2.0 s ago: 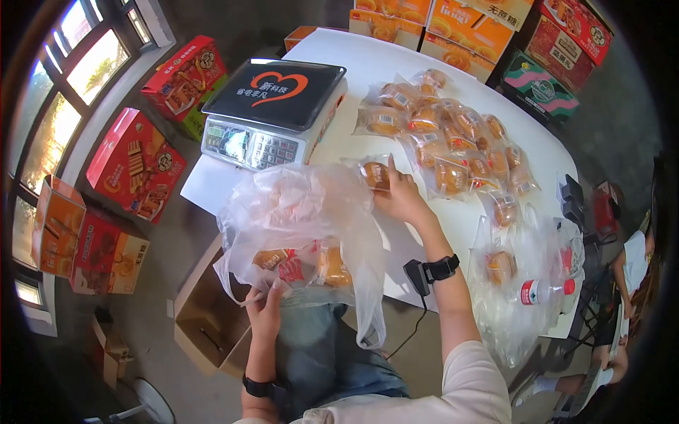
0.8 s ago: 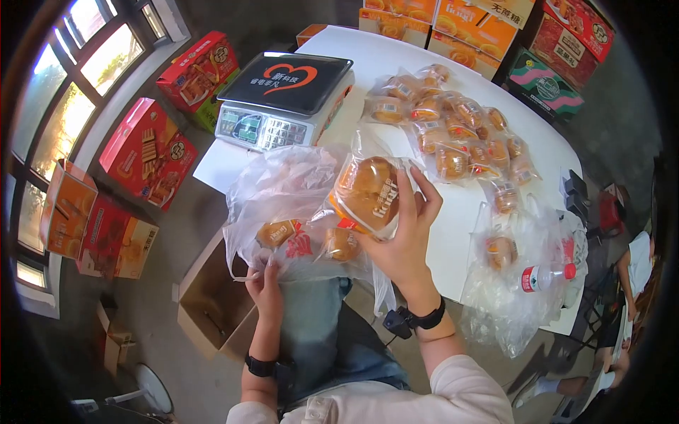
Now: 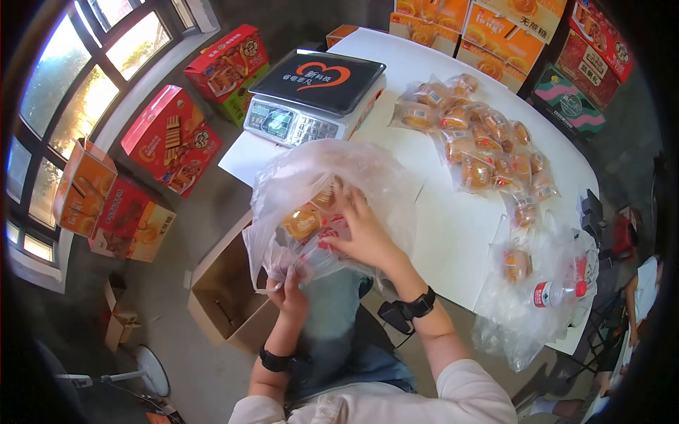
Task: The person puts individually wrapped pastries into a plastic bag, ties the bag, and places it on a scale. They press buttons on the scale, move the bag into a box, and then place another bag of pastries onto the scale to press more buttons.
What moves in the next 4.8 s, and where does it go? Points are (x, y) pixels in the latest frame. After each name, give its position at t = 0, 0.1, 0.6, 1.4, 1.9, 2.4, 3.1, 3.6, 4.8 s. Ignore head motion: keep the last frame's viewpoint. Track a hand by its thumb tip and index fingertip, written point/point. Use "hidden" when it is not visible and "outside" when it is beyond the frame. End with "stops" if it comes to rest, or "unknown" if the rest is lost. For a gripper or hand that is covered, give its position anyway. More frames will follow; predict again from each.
translucent plastic bag with red print: (329, 212) (328, 211) (343, 209) (353, 215) (351, 217) (341, 211) (334, 212) (343, 218) (349, 218)
wrapped pastry: (476, 174) (476, 174) (477, 173) (449, 193) (460, 199) (352, 228) (364, 239) hidden hidden
wrapped pastry: (517, 264) (517, 264) (517, 264) (517, 264) (517, 264) (517, 264) (517, 264) (516, 262) (473, 279)
left hand: (288, 270)/(291, 263) (285, 263)/(289, 256) (283, 258)/(285, 249) (288, 257)/(290, 247) (284, 262)/(287, 251) (291, 276)/(293, 262) (290, 278)/(290, 260) (284, 275)/(284, 258) (298, 270)/(301, 256)
right hand: (327, 237)/(340, 184) (332, 241)/(341, 193) (473, 189)/(476, 188) (445, 211)/(474, 186) (455, 224)/(493, 193) (356, 246)/(364, 209) (370, 247)/(372, 224) (506, 272)/(533, 259) (488, 307)/(479, 255)

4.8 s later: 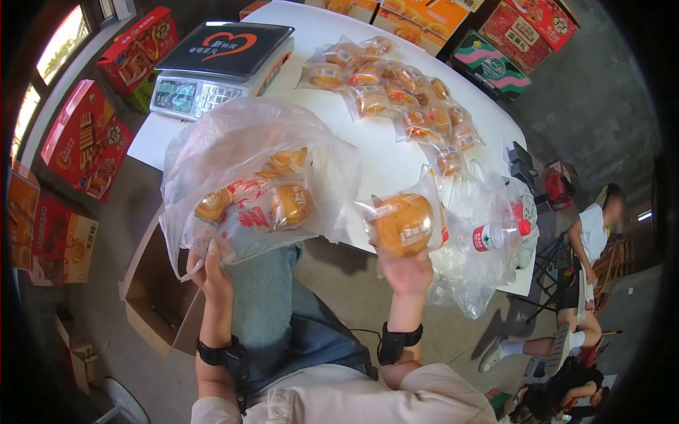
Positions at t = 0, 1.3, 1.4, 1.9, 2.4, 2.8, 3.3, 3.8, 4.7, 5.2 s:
translucent plastic bag with red print: (255, 178) (233, 173) (230, 173) (236, 166) (231, 165) (233, 167) (232, 177) (220, 185) (206, 180) (188, 179)
wrapped pastry: (403, 223) (235, 183) hidden hidden hidden hidden hidden hidden hidden hidden
wrapped pastry: (370, 102) (370, 102) (370, 102) (370, 102) (358, 100) (341, 113) (349, 128) (339, 186) (285, 214) (244, 209)
left hand: (209, 245)/(210, 229) (216, 260)/(220, 260) (218, 258)/(223, 260) (216, 247)/(220, 247) (218, 241)/(222, 242) (217, 241)/(217, 229) (213, 245)/(220, 250) (170, 278)/(171, 267) (239, 244)/(217, 235) (177, 259)/(162, 253)
right hand: (427, 250)/(405, 199) (241, 172)/(239, 174) (237, 171)/(234, 163) (336, 131)/(338, 113) (348, 115)/(371, 94) (372, 112)/(350, 106) (419, 124)/(346, 107) (370, 158)/(331, 157) (294, 231)/(291, 181) (275, 214)/(245, 192)

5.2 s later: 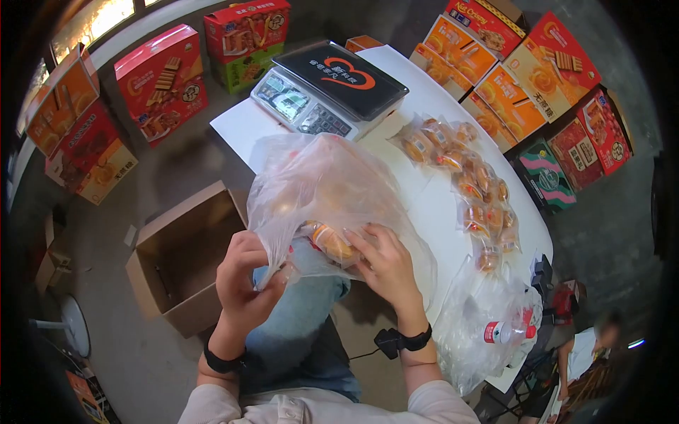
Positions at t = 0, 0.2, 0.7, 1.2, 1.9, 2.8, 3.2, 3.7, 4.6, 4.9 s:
translucent plastic bag with red print: (329, 207) (327, 205) (373, 195) (411, 236) (378, 225) (370, 222) (374, 220) (367, 217) (359, 217) (357, 216)
wrapped pastry: (335, 244) (325, 236) (351, 216) hidden hidden hidden hidden hidden hidden hidden
left hand: (279, 269)/(273, 261) (278, 271)/(271, 257) (308, 86)/(316, 50) (379, 144)/(401, 106) (433, 250)/(443, 243) (416, 250)/(420, 243) (411, 244)/(409, 225) (407, 246)/(417, 234) (384, 234)/(387, 223) (382, 231)/(375, 218)
right hand: (361, 259)/(351, 233) (341, 259)/(345, 227) (430, 255)/(464, 239) (529, 282)/(525, 265) (478, 256)/(488, 254) (429, 255)/(432, 255) (442, 252)/(441, 248) (454, 239)/(448, 229) (385, 276)/(387, 254) (378, 277)/(387, 259)

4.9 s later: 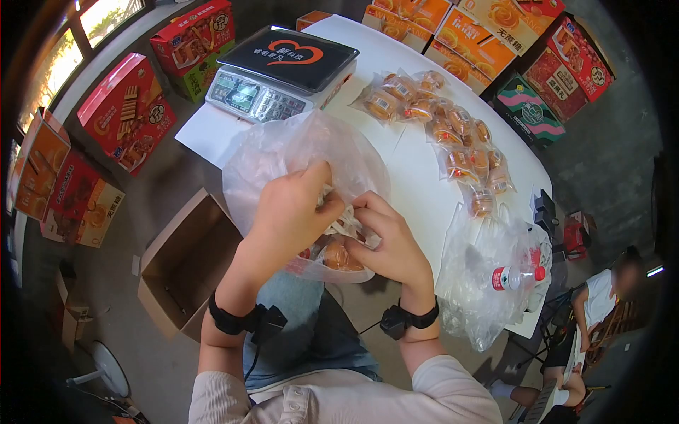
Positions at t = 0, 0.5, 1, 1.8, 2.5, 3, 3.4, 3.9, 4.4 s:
translucent plastic bag with red print: (306, 189) (305, 189) (305, 188) (310, 190) (294, 173) (401, 141) (399, 46) (286, 41) (270, 33)
left hand: (334, 198)/(322, 187) (331, 193)/(326, 194) (237, 146)/(230, 151) (244, 165)/(248, 171) (355, 244)/(357, 222) (302, 136)/(304, 127) (348, 161)/(346, 157) (358, 166)/(358, 159) (361, 171)/(353, 168)
right hand: (344, 245)/(349, 225) (336, 234)/(339, 224) (370, 277)/(379, 278) (385, 242)/(373, 243) (305, 227)/(302, 202) (476, 102)/(466, 104) outside (273, 4)/(274, 10) (262, 30)/(266, 29)

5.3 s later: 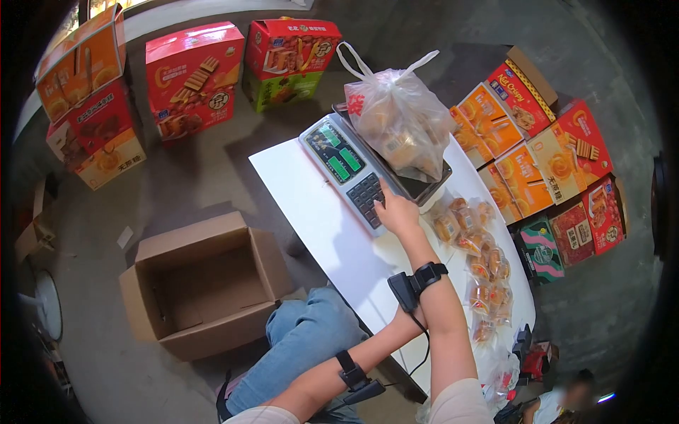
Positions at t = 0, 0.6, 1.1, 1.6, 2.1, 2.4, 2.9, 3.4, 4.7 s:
left hand: (444, 305)/(444, 289) (440, 309)/(440, 291) (438, 305)/(437, 292) (441, 304)/(439, 287) (444, 305)/(440, 285) (447, 311)/(449, 295) (439, 313)/(441, 298) (442, 316)/(442, 300) (428, 320)/(428, 319)
right hand: (377, 204)/(383, 178) (367, 210)/(379, 178) (368, 208)/(376, 176) (366, 209)/(373, 178) (366, 208)/(373, 177) (382, 212)/(391, 194) (388, 198)/(406, 217) (391, 201)/(404, 220) (420, 149)/(434, 154)

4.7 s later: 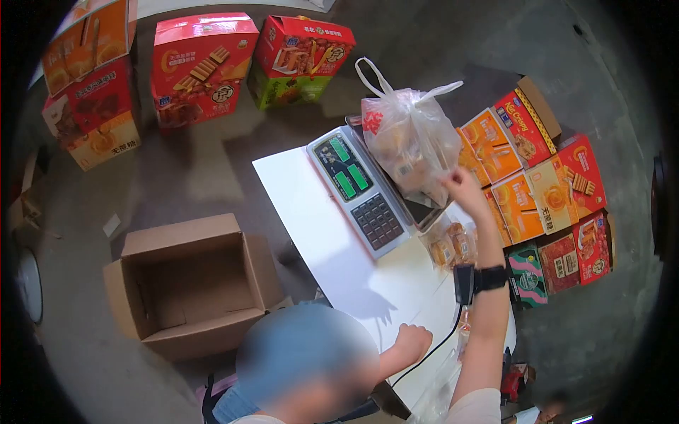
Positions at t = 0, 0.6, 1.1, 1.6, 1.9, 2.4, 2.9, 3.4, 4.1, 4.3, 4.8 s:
translucent plastic bag with red print: (412, 141) (404, 134) (408, 139) (402, 134) (405, 138) (413, 131) (211, 230) (167, 288) (168, 300) (166, 297) (177, 295)
left hand: (421, 343)/(420, 342) (432, 317)/(430, 314) (427, 319)/(425, 316) (427, 321)/(423, 317) (432, 325)/(429, 321) (415, 327)/(413, 324) unknown
right hand: (435, 178)/(446, 183) (386, 104)/(421, 88) (399, 115)/(410, 105) (378, 113)/(415, 84) (386, 108)/(387, 99) (454, 81)/(454, 82) (204, 192)/(208, 184) (133, 270)/(135, 267) (144, 298)/(144, 291) (154, 317)/(152, 311) (123, 322)/(114, 308)

